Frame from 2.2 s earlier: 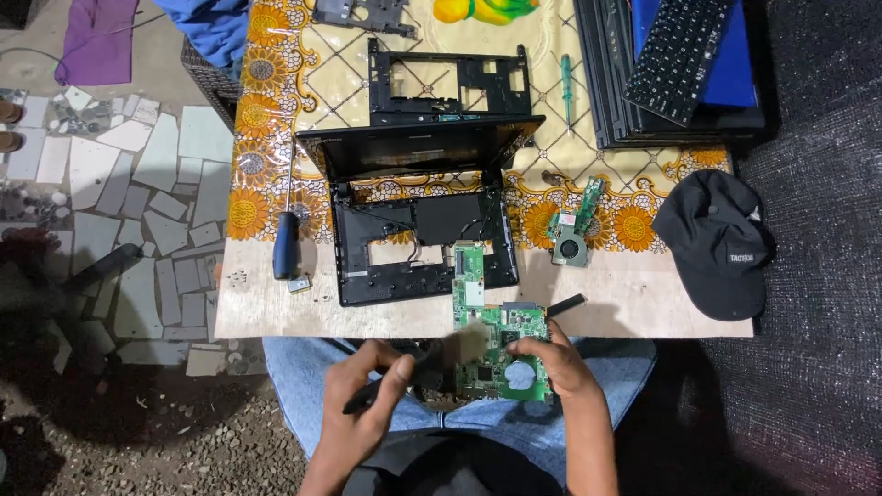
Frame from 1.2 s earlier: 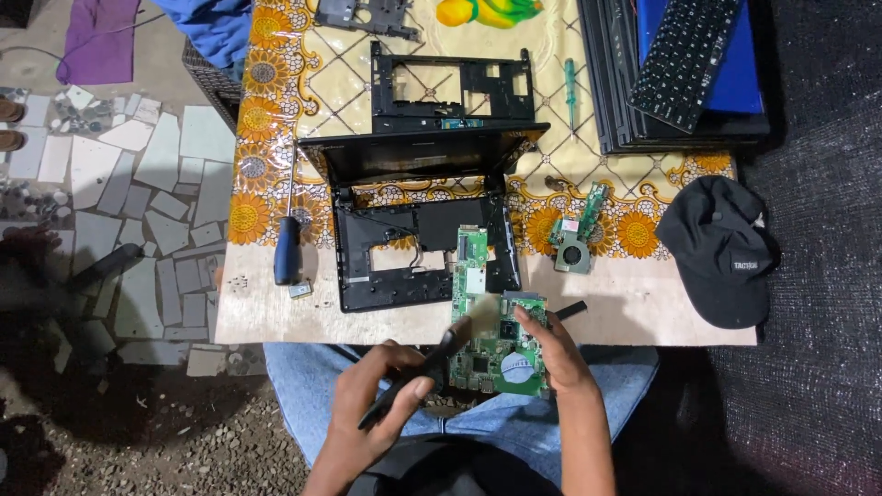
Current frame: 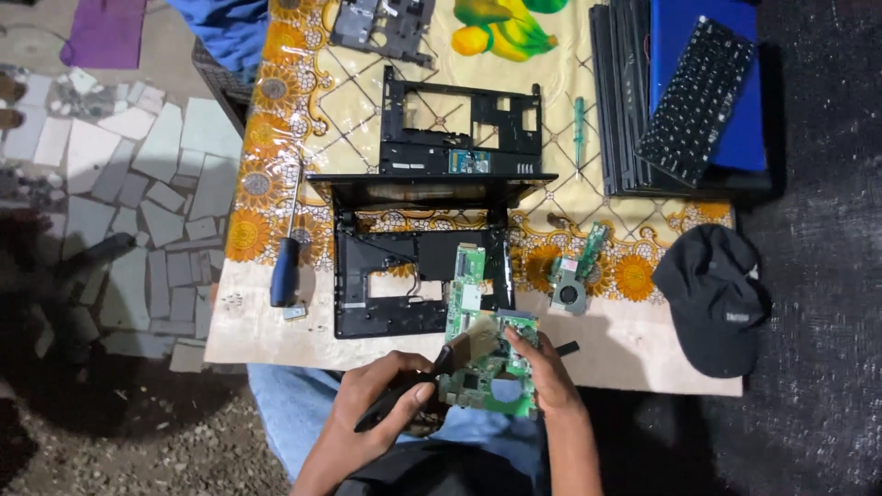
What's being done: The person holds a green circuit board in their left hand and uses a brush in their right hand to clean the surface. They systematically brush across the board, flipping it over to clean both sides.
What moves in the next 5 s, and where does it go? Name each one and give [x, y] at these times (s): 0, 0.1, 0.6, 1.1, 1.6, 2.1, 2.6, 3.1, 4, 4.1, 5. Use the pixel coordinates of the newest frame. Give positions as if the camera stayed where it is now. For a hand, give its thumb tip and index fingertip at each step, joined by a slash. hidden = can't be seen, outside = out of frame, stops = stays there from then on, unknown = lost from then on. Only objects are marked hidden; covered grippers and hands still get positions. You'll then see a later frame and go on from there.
green circuit board: [488, 344] [485, 345] [453, 321] [448, 332] [442, 334] [442, 330] [462, 322] [461, 322] [449, 318] stops
black-handled paintbrush: [430, 373] [431, 367] [408, 358] [396, 373] [386, 384] [376, 364] [419, 367] [403, 371] [428, 384] [426, 373] [434, 413]
left hand: [427, 384]/[436, 374] [425, 376]/[434, 369] [406, 376]/[411, 374] [388, 394]/[393, 386] [374, 408]/[377, 398] [372, 395]/[372, 377] [418, 406]/[420, 392] [401, 393]/[402, 389] [411, 394]/[415, 397] [412, 397]/[415, 382] [432, 426]/[434, 436]
right hand: [511, 335]/[511, 320] [509, 331]/[506, 316] [479, 326]/[474, 302] [469, 332]/[473, 298] [463, 333]/[464, 308] [469, 317]/[474, 301] [529, 312]/[530, 301] [522, 304]/[531, 288] [537, 306]/[486, 330] [533, 313]/[538, 297] [513, 302]/[459, 355]

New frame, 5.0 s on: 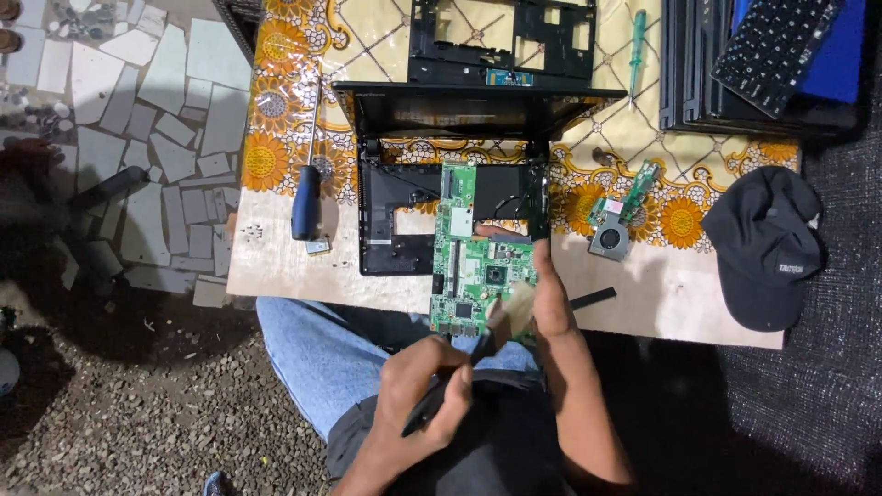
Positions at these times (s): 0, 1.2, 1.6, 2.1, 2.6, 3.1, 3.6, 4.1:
green circuit board: [480, 267] [503, 246] [508, 246] [506, 251] [504, 252] [500, 258] [502, 262] [497, 268]
black-handled paintbrush: [471, 355] [430, 351] [410, 345] [429, 360] [448, 383] [449, 361] [436, 334] [458, 353]
left hand: [470, 368]/[470, 378] [410, 370]/[428, 358] [422, 361]/[417, 363] [425, 372]/[432, 384] [450, 387]/[440, 411] [467, 387]/[463, 387] [456, 373]/[453, 356] [456, 384]/[473, 376]
right hand: [551, 245]/[488, 299] [539, 237]/[515, 216] [541, 237]/[518, 216] [541, 243]/[519, 221] [541, 245]/[518, 221] [533, 248]/[508, 227] [536, 249]/[511, 229] [533, 257]/[504, 238]

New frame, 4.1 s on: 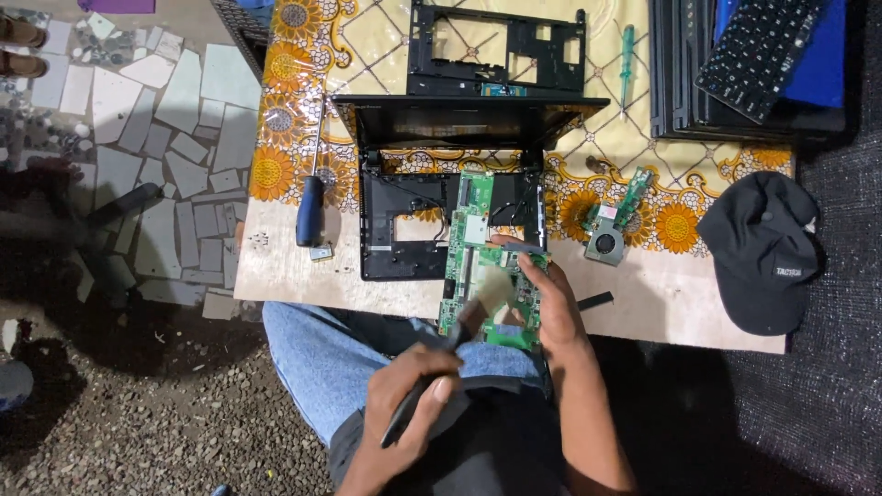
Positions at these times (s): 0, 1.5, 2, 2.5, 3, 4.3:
green circuit board: [489, 270] [482, 292] [482, 292] [501, 284] [498, 286] [476, 271]
black-handled paintbrush: [448, 349] [417, 283] [417, 289] [413, 344] [396, 367] [424, 316]
left hand: [445, 378]/[464, 372] [428, 321]/[421, 294] [412, 324]/[411, 304] [398, 348]/[406, 355] [384, 364]/[385, 382] [416, 330]/[426, 325]
right hand: [524, 258]/[497, 241] [509, 284]/[539, 269] [508, 289]/[523, 267] [546, 263]/[520, 248] [541, 260]/[519, 263] [523, 260]/[505, 248]

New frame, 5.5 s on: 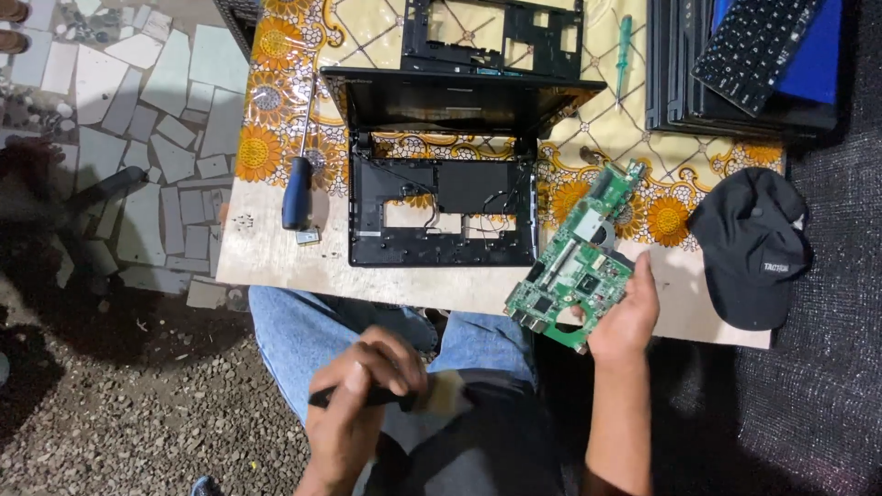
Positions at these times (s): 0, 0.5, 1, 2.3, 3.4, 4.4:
green circuit board: [575, 269] [554, 276] [543, 276] [508, 282] [550, 274] [553, 273]
black-handled paintbrush: [386, 397] [399, 423] [414, 453] [439, 388] [432, 322] [434, 327]
right hand: [644, 253]/[636, 255] [630, 253]/[618, 277] [604, 255]/[602, 247] [554, 269]/[529, 228] [627, 268]/[580, 225] [621, 265]/[588, 229]

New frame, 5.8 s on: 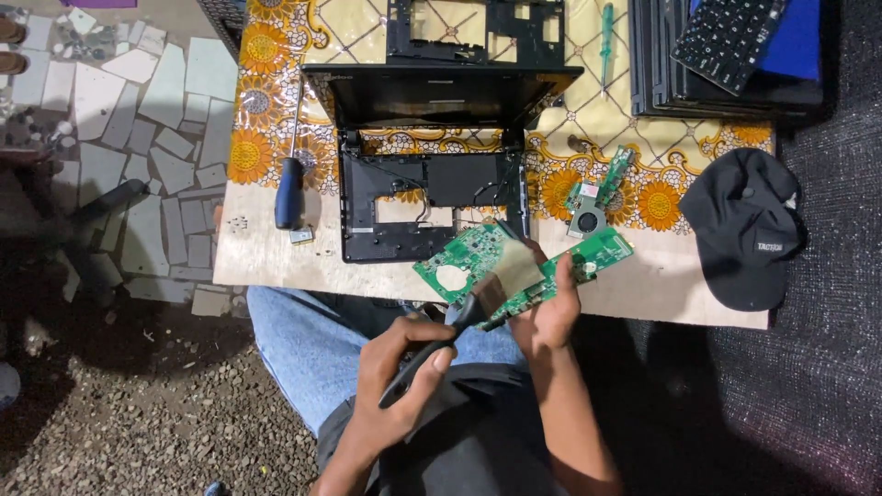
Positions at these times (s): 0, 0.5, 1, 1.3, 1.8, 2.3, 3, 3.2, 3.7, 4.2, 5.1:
black-handled paintbrush: [456, 327] [446, 347] [455, 346] [453, 325] [468, 333] [444, 309] [471, 337] [452, 307] [469, 312] [485, 321] [465, 320]
left hand: [445, 356]/[455, 342] [425, 348]/[437, 355] [435, 354]/[445, 360] [442, 355]/[447, 341] [452, 361]/[457, 343] [452, 356]/[448, 325] [461, 364]/[467, 342] [465, 352]/[460, 322] [477, 361]/[475, 329] [481, 365]/[485, 334] [462, 362]/[467, 334]
right hand: [568, 258]/[515, 248] [564, 264]/[537, 254] [564, 254]/[523, 241] [565, 254]/[508, 239] [570, 249]/[520, 240] [573, 244]/[523, 227] [577, 248]/[524, 260] [569, 243]/[523, 227] [566, 245]/[539, 239] [565, 245]/[533, 230] [568, 246]/[528, 242]

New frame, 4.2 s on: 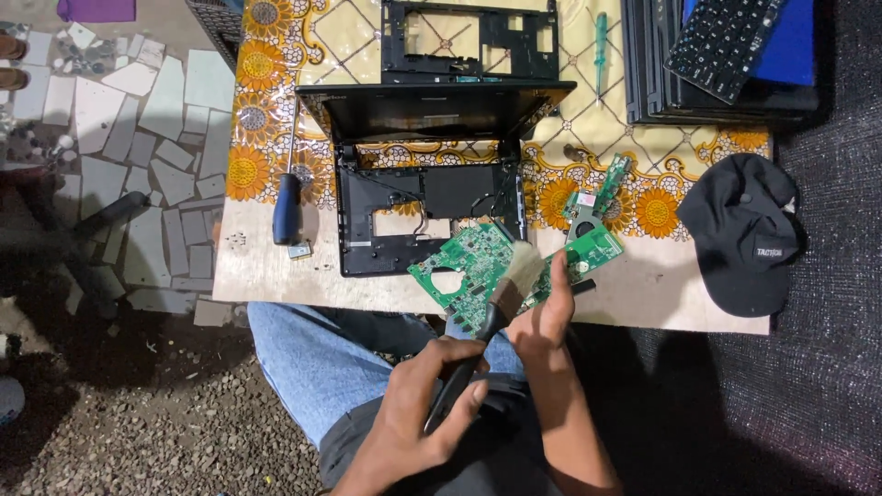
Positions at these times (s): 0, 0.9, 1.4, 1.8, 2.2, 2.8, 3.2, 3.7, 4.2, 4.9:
black-handled paintbrush: [482, 339] [462, 338] [442, 316] [444, 317] [440, 321] [455, 340] [445, 335] [432, 334] [445, 341] [435, 332]
left hand: [478, 384]/[482, 351] [459, 382]/[464, 352] [452, 364]/[449, 333] [459, 366]/[455, 336] [454, 366]/[450, 342] [452, 369]/[464, 360] [438, 370]/[437, 341] [426, 379]/[429, 346] [439, 379]/[442, 348] [430, 370]/[431, 340]
right hand: [563, 256]/[531, 241] [566, 258]/[526, 253] [564, 254]/[517, 239] [564, 254]/[520, 240] [567, 254]/[525, 239] [558, 257]/[523, 239] [515, 276]/[501, 238] [491, 279]/[488, 241] stops

